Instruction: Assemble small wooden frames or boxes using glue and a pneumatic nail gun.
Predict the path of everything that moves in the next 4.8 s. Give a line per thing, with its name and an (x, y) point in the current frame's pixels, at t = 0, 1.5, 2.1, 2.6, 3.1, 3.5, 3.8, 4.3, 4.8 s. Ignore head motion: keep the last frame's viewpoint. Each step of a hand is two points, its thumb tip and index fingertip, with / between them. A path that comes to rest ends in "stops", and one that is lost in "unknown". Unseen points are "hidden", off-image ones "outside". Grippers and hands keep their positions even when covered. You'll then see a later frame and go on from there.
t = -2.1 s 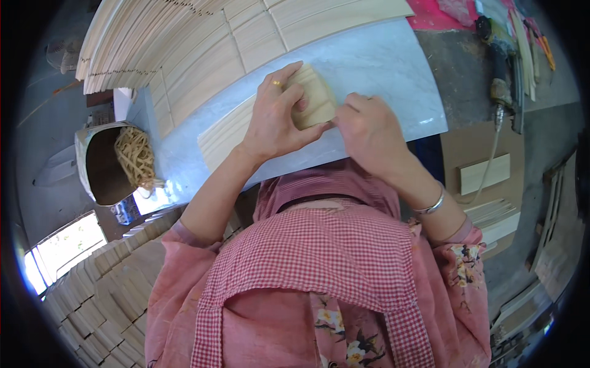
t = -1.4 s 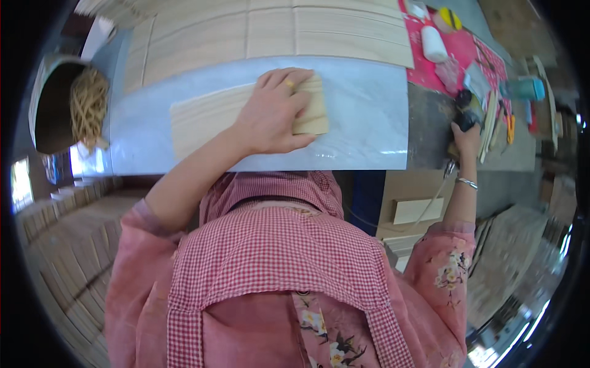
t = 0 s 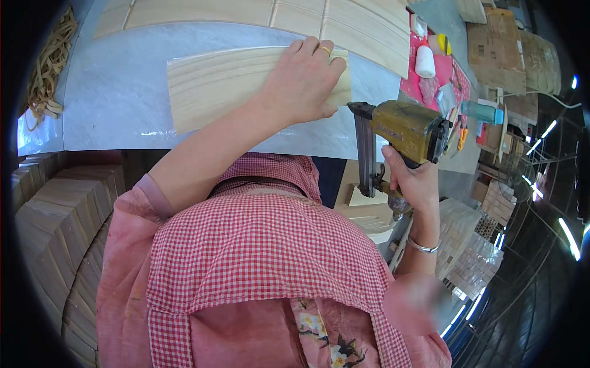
wooden box with bottom panel: (254, 85) (255, 91) (252, 90) (263, 74) (286, 70) (282, 69) (273, 69) (268, 68) (257, 62)
yellow pneumatic nail gun: (403, 136) (404, 68) (400, 65) (398, 116) (376, 123) (369, 122) (348, 130) (288, 130) (276, 110)
left hand: (329, 95)/(334, 66) (322, 101)/(325, 71) (305, 110)/(314, 62) (203, 108)/(207, 48) (231, 93)/(240, 38) (232, 94)/(243, 38) (221, 102)/(223, 50) (227, 103)/(227, 48) (229, 105)/(222, 31)
right hand: (387, 152)/(393, 146) (394, 88)/(402, 89) (391, 86)/(400, 89) (386, 130)/(393, 137) (364, 144)/(375, 139) (360, 143)/(373, 137) (338, 154)/(353, 131) (287, 159)/(304, 135) (284, 144)/(303, 115)

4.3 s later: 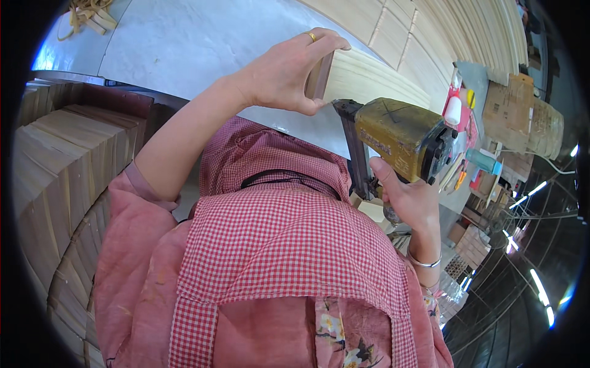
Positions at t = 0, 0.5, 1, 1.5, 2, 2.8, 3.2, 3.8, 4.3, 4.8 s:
wooden box with bottom panel: (367, 83) (360, 73) (350, 70) (351, 80) (355, 80) (371, 94) (368, 94) (375, 43) (260, 51) (256, 50)
yellow pneumatic nail gun: (398, 143) (404, 128) (401, 106) (416, 69) (422, 69) (446, 105) (445, 107) (438, 163) (437, 175) (437, 175)
left hand: (316, 96)/(343, 50) (315, 98)/(346, 34) (320, 103)/(335, 31) (324, 98)/(307, 31) (323, 99)/(310, 47) (362, 113)/(378, 86) (362, 115)/(379, 87) (345, 60)/(351, 48) (223, 95)/(223, 85) (305, 119)/(327, 59)
right hand: (372, 163)/(385, 147) (379, 151)/(394, 132) (380, 132)/(395, 111) (398, 95)/(411, 79) (409, 95)/(418, 76) (432, 122)/(439, 110) (430, 126)/(437, 120) (430, 174)/(440, 167) (427, 148)/(430, 143) (319, 71)/(314, 77)

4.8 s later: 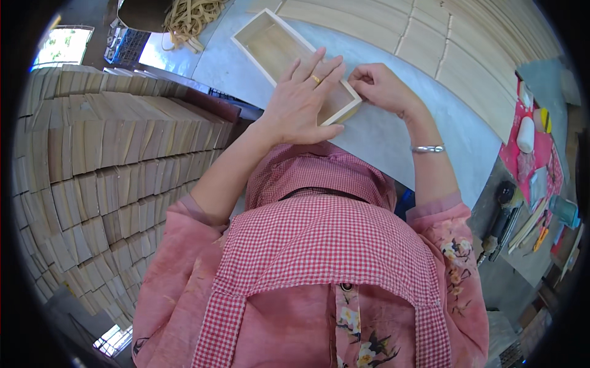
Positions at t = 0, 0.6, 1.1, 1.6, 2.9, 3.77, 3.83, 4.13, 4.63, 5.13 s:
wooden box with bottom panel: (295, 66) (294, 67) (296, 67) (304, 65) (300, 59) hidden hidden (85, 318) (87, 282) hidden
left hand: (337, 122)/(345, 66) (333, 123)/(343, 68) (339, 119)/(343, 67) (350, 106)/(359, 53) (345, 127)/(373, 75) unknown
right hand: (353, 83)/(352, 89) (350, 86)/(351, 92) (364, 87)/(360, 85) (364, 103)/(358, 109) (359, 112)/(361, 121) (386, 98)/(382, 103) (382, 99)/(379, 102) (379, 98)/(377, 105) (385, 102)/(384, 109) (450, 105)/(462, 92)

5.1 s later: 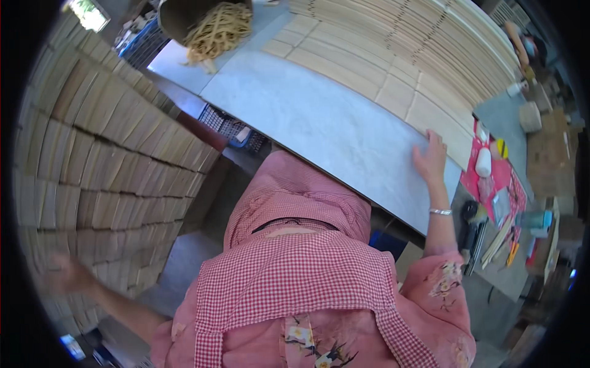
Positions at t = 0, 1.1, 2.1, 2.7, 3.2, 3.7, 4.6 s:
grooved wooden strip that folds into a frame: (364, 92) (377, 99) (344, 117) (347, 116) (342, 117) (332, 129) (350, 123)
left hand: (54, 232)/(41, 225) (281, 85)/(282, 84) (305, 92)/(301, 86) (294, 124)/(299, 95) (297, 132)/(304, 93) (305, 138)/(313, 97) (300, 138)/(303, 89)
right hand: (414, 147)/(424, 135) (446, 151)/(449, 146) (348, 138)/(357, 133) (351, 137)/(359, 132) (313, 98)/(313, 88) (240, 50)/(242, 48) (312, 90)/(315, 92)

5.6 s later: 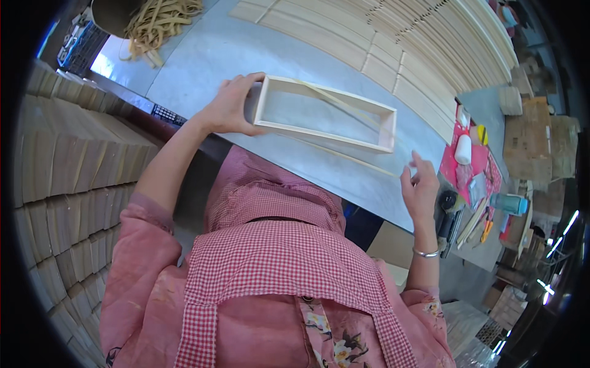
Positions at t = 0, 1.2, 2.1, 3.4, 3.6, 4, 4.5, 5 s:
white glue bottle with red nozzle: (464, 150) (464, 150) (464, 150) (471, 155) (464, 148) (490, 162) (383, 147) (327, 134)
left hand: (260, 130)/(265, 80) (268, 105)/(267, 101) (248, 115)/(254, 100) (260, 73)/(265, 81) (229, 75)/(232, 73) (224, 82)/(226, 75) (202, 106)/(208, 96) (204, 124)/(209, 115)
right hand: (404, 169)/(409, 155) (266, 122)/(281, 116) (370, 150)/(382, 131) (453, 146)/(462, 151) (452, 145)/(460, 155) (480, 155)/(485, 166) (387, 150)/(403, 137) (331, 140)/(354, 115)

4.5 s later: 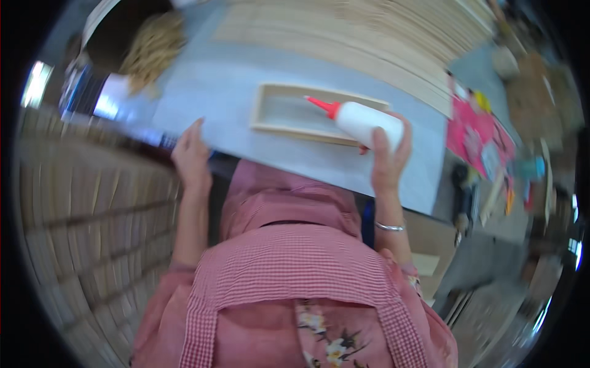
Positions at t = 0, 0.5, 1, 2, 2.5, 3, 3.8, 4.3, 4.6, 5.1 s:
white glue bottle with red nozzle: (367, 125) (311, 126) (306, 108) (356, 99) (404, 118) (427, 130) (406, 163) (307, 137) (340, 146) (401, 166)
left hand: (199, 131)/(203, 121) (204, 146)/(206, 138) (203, 145)/(207, 137) (201, 148)/(206, 142) (199, 146)/(206, 142) (202, 144)/(207, 143) (192, 157)/(198, 161) (192, 167)/(202, 165) (202, 161)/(207, 159) (213, 157)/(216, 157)
right hand: (375, 129)/(389, 113) (319, 133)/(335, 104) (310, 119)/(330, 88) (355, 104)/(377, 83) (402, 120)/(425, 106) (425, 133)/(446, 123) (404, 169)/(424, 151) (311, 142)/(333, 112) (340, 150)/(364, 124) (399, 170)/(423, 153)

